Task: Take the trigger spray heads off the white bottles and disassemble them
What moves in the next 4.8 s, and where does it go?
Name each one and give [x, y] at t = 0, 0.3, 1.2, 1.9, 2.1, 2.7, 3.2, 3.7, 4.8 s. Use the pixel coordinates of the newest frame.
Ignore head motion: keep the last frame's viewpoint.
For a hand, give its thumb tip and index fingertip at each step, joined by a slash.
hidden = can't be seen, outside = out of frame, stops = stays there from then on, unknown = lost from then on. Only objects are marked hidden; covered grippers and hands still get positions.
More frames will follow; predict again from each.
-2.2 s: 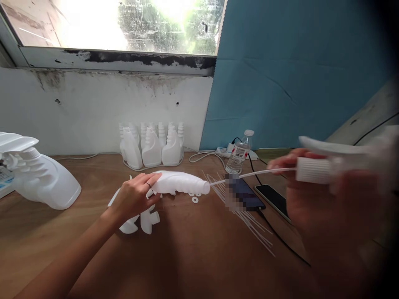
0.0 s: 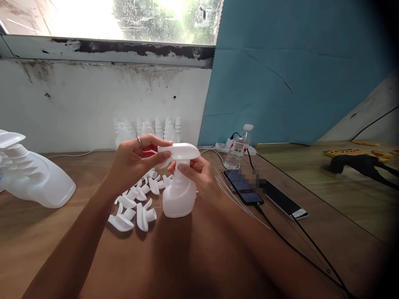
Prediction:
white plastic bottle: [179, 195] [179, 197] [181, 199] [183, 202] [184, 203] [182, 203] [183, 204] [81, 174] [54, 183]
white trigger spray head with tube: [180, 154] [180, 156] [184, 157] [186, 160] [187, 161] [184, 160] [186, 161] [45, 131] [19, 143]
small white ring gasket: [192, 196] [192, 196] [192, 196] [192, 196] [192, 196] [192, 196] [192, 196] [192, 196] [190, 204]
left hand: [171, 156]/[171, 147] [172, 157]/[172, 149] [174, 165]/[173, 148] [178, 212]/[174, 196] [179, 212]/[174, 198] [178, 211]/[173, 197] [179, 212]/[176, 195] [85, 186]/[63, 175] [60, 195]/[19, 186]
right hand: [178, 166]/[176, 157] [178, 168]/[175, 160] [170, 171]/[175, 169] [172, 181]/[171, 173] [172, 183]/[172, 175] [164, 178]/[172, 177] [169, 175]/[172, 174] [192, 180]/[191, 171] [190, 203]/[188, 204]

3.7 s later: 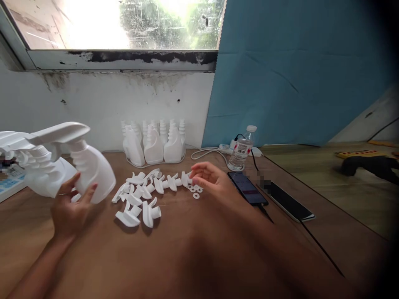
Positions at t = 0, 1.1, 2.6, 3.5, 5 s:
white plastic bottle: [94, 173] [69, 180] stops
white trigger spray head with tube: [65, 135] [40, 145] stops
white trigger spray head: [150, 213] [150, 213] [179, 212] [180, 213] [179, 217]
small white ring gasket: [196, 196] [193, 203] [180, 211] hidden hidden
left hand: [97, 184]/[79, 174] [75, 192]/[42, 182] [179, 221]/[178, 203] [178, 219]/[182, 214] [183, 224]/[181, 215]
right hand: [194, 179]/[194, 171] [193, 202]/[191, 203] [186, 217]/[181, 212] [184, 219]/[179, 213] [227, 180]/[227, 182]

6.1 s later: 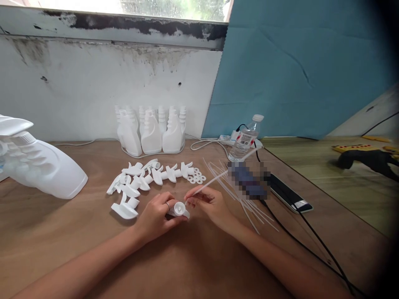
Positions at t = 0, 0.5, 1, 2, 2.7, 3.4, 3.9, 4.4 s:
white trigger spray head: [179, 210] [179, 211] [179, 210] [177, 208] [181, 209] [211, 221] [211, 220] [213, 197]
white plastic bottle: [129, 135] [129, 135] [129, 135] [129, 135] [131, 133] [129, 133] [130, 133] [159, 162]
thin white dip tube: [223, 174] [238, 198] [244, 193] [235, 196] [212, 179] [185, 169] [186, 173] [200, 182]
left hand: [184, 219]/[181, 210] [185, 218]/[182, 208] [185, 218]/[181, 209] [184, 215]/[182, 196] [139, 141]/[125, 131] [130, 144]/[135, 126] [129, 146]/[142, 129] [153, 171]/[172, 159]
right hand: [189, 198]/[188, 198] [187, 206]/[183, 208] [188, 202]/[186, 204] [186, 206]/[185, 205] [186, 209]/[187, 203] [200, 207]/[190, 202] [200, 205]/[190, 197] [210, 179]/[204, 181]

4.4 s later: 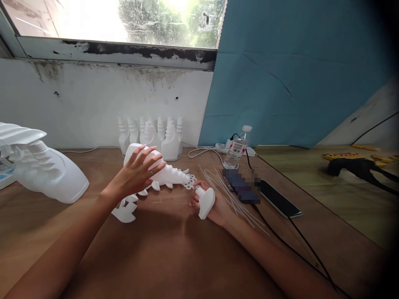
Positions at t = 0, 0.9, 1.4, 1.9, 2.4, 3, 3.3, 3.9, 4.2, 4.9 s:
white trigger spray head: [205, 200] [211, 188] [226, 167] [172, 175] [170, 165] [171, 169] stops
white plastic bottle: [156, 168] [161, 175] [190, 197] [165, 199] [167, 197] [166, 207] [166, 208] [169, 209] [169, 210] [171, 213]
left hand: [151, 176]/[168, 165] [159, 188]/[168, 170] [196, 220]/[187, 187] [185, 201]/[167, 163] [156, 172]/[166, 156] [154, 171]/[169, 158] [155, 170]/[169, 160] [156, 172]/[170, 161] [156, 172]/[170, 161] [141, 157]/[148, 136]
right hand: [202, 184]/[197, 186] [201, 188]/[200, 180] [203, 171]/[194, 174] [160, 190]/[172, 178] [181, 178]/[165, 179] [178, 179]/[163, 182] [168, 186]/[162, 175] [167, 188]/[164, 169] [168, 188]/[165, 173] [159, 199]/[155, 180]

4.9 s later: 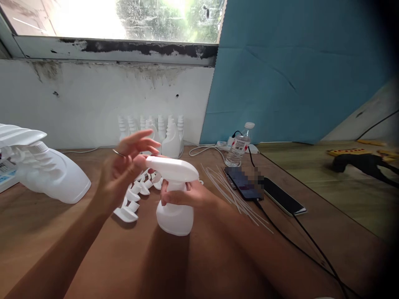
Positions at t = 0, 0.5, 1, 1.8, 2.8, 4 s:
white trigger spray head: [173, 171] [187, 168] [74, 132] [44, 140] stops
white plastic bottle: [175, 213] [176, 213] [98, 174] [76, 176] stops
white trigger spray head: [126, 213] [126, 213] [126, 213] [126, 213] [154, 236] [180, 201]
small white ring gasket: hidden hidden hidden hidden [188, 188] [185, 195]
left hand: [143, 156]/[149, 134] [163, 219]/[166, 194] [103, 190]/[81, 179] [84, 193]/[55, 187] [156, 236]/[162, 230] [180, 208]/[184, 199]
right hand: [162, 199]/[157, 179] [170, 193]/[165, 185] [195, 179]/[191, 161] [193, 198]/[190, 194] [192, 192]/[190, 193] [188, 200]/[186, 195]

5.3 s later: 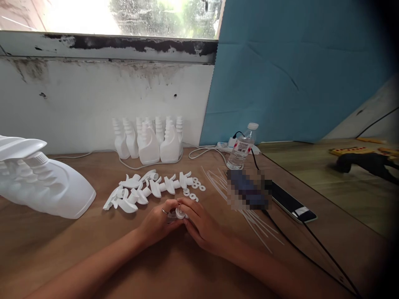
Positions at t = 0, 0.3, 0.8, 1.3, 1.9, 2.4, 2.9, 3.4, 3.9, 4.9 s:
white trigger spray head: [178, 213] [178, 214] [180, 213] [182, 213] [183, 213] [183, 213] [181, 213] [179, 212] [202, 206] [201, 213]
white plastic bottle: [149, 145] [149, 145] [149, 145] [149, 145] [149, 145] [149, 145] [149, 145] [147, 146] [141, 143] [135, 143]
thin white dip tube: hidden hidden hidden [215, 184] [227, 167] [204, 174] [191, 185] [193, 171] [184, 160] [178, 172]
left hand: [181, 220]/[179, 207] [172, 203]/[172, 179] [184, 218]/[184, 201] [185, 220]/[184, 212] [186, 221]/[187, 212] [186, 221]/[189, 210] [188, 223]/[189, 213] [149, 153]/[139, 144] [129, 146]/[131, 137] [120, 144]/[126, 135]
right hand: [187, 220]/[175, 207] [185, 225]/[179, 212] [197, 206]/[192, 200] [223, 191]/[222, 193] [204, 194]/[203, 191] [190, 205]/[188, 211] [187, 209]/[186, 217] [182, 222]/[180, 211] [202, 206]/[200, 196] [202, 214]/[198, 205]

